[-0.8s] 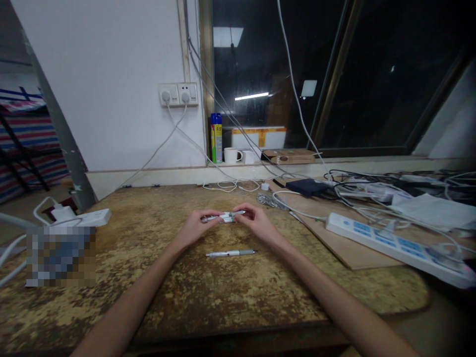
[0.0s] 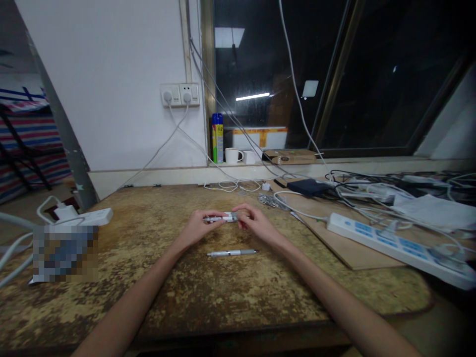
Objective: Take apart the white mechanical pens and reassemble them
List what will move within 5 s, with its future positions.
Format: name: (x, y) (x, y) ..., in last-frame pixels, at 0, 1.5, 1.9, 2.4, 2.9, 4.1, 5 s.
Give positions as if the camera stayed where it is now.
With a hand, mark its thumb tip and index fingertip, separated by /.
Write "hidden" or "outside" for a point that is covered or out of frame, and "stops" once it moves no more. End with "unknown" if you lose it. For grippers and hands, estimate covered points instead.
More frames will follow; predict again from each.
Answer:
white pen with grey grip: (225, 217) (228, 218) (221, 212) (226, 219) (233, 201) (243, 206) (232, 206)
left hand: (225, 222)/(228, 217) (226, 221)/(228, 217) (223, 214)/(220, 212) (226, 214)/(232, 216) (219, 207)/(225, 206) (215, 207)/(220, 209) (216, 207)/(220, 204)
right hand: (237, 214)/(232, 214) (236, 216)/(232, 215) (241, 209)/(233, 215) (232, 202)/(227, 202) (237, 186)/(230, 189) (254, 186)/(249, 188) (228, 201)/(228, 203)

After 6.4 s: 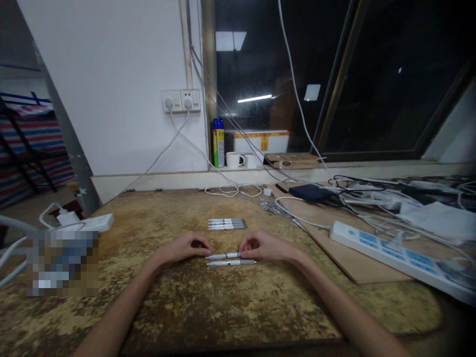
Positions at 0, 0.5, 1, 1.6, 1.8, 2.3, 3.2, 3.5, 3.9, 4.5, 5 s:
left hand: (212, 254)/(212, 256) (212, 239)/(213, 243) (219, 227)/(219, 227) (223, 232)/(222, 231) (223, 229)/(224, 229) (224, 228)/(229, 225) (220, 227)/(221, 233) stops
right hand: (241, 257)/(241, 258) (248, 236)/(249, 240) (284, 212)/(283, 218) (269, 220)/(268, 221) (252, 231)/(249, 223) (246, 231)/(243, 228) (241, 230)/(240, 228) (238, 233)/(238, 228) (238, 231)/(237, 227) (238, 230)/(237, 232) (240, 231)/(239, 226)

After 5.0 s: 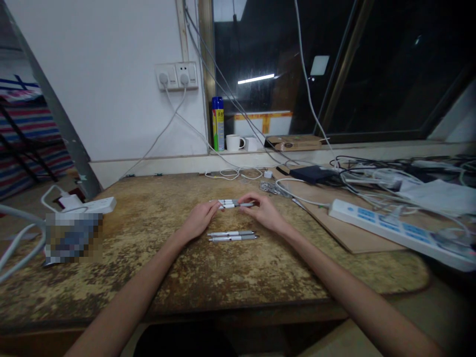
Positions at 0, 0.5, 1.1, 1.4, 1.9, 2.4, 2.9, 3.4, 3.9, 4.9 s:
grey pen grip section: (245, 204) (249, 198) (255, 192) (255, 192) (244, 206) stops
left hand: (220, 205)/(222, 214) (219, 203)/(220, 211) (218, 204)/(221, 202) (217, 203)/(220, 201) (220, 203)/(223, 201) stops
right hand: (240, 208)/(238, 204) (243, 201)/(242, 198) (251, 192)/(248, 191) (252, 191)/(249, 192) (241, 198)/(240, 206) (241, 199)/(241, 207) (242, 198)/(242, 206) (241, 199)/(241, 208) (243, 198)/(242, 208) (244, 197)/(243, 209)

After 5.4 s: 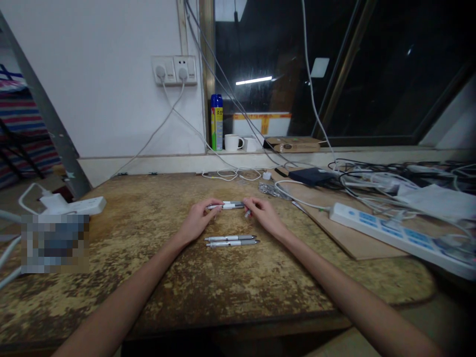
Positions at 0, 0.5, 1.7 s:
white pen with grey grip: (228, 205) (223, 203) (216, 202)
left hand: (222, 208)/(225, 207) (217, 204)/(220, 205) (210, 202)/(213, 203)
right hand: (245, 200)/(246, 212) (247, 199)/(245, 202) (251, 193)/(253, 205)

